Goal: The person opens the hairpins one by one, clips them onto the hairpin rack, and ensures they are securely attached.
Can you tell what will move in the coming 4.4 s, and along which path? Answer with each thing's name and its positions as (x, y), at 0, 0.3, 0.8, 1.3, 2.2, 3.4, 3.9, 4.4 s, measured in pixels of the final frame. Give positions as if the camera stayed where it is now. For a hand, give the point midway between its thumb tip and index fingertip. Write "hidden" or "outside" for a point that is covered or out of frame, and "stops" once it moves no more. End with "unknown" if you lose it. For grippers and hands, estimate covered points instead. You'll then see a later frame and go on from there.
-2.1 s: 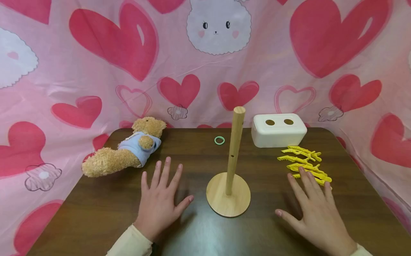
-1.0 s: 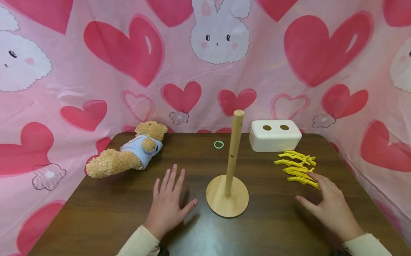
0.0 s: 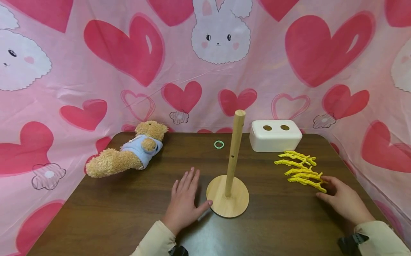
yellow hair clip: (307, 183) (305, 183) (306, 185) (303, 186) (272, 193) (242, 194) (236, 193) (232, 194)
left hand: (205, 188) (210, 190) (216, 195) (217, 199) unknown
right hand: (321, 186) (321, 188) (319, 193) (319, 192) (286, 200) (255, 201) (248, 200) (244, 200)

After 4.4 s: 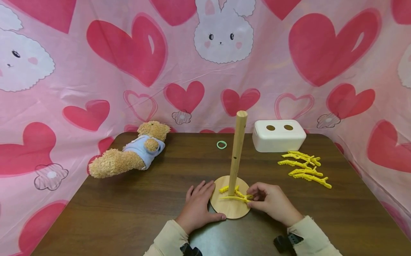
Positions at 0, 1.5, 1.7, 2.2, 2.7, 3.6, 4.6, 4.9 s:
yellow hair clip: (311, 178) (311, 178) (311, 178) (311, 178) (311, 178) (312, 175) (286, 176) (277, 178)
right hand: (248, 201) (272, 183) (280, 180) (303, 175) (322, 176) (326, 182) (299, 185) (290, 186)

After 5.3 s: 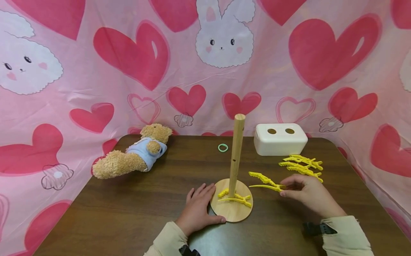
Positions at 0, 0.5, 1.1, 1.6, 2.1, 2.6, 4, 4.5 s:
yellow hair clip: (266, 183) (256, 187) (239, 193) (236, 193) stops
right hand: (282, 190) (272, 194) (254, 200) (248, 202) (247, 201) (249, 197) (306, 174) (319, 176)

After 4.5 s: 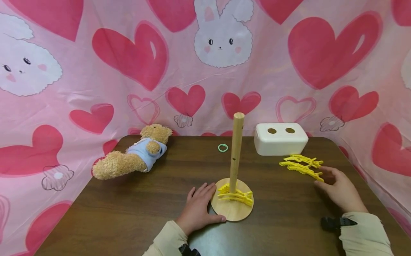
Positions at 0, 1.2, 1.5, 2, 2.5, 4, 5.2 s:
yellow hair clip: (305, 171) (294, 170) (283, 171) (271, 173) (260, 178) (238, 188) (236, 188)
right hand: (320, 176) (308, 178) (299, 178) (285, 179) (275, 182) (252, 193) (256, 189)

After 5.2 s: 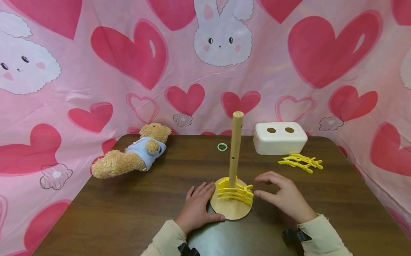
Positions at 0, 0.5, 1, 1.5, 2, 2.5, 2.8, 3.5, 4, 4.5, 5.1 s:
yellow hair clip: (296, 164) (296, 164) (296, 164) (296, 164) (294, 166) (294, 167) (293, 168) (283, 168) (270, 170) (260, 173) (248, 178)
right hand: (255, 188) (275, 176) (289, 171) (304, 171) (309, 175) (309, 174) (308, 174) (297, 175) (285, 177) (275, 181) (262, 186)

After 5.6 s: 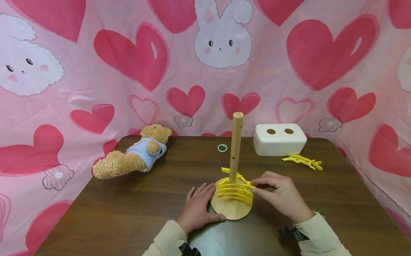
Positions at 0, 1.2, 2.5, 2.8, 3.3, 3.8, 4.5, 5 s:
right hand: (252, 189) (249, 188) (283, 170) (293, 170) (308, 171) (307, 173) (307, 171) (312, 169)

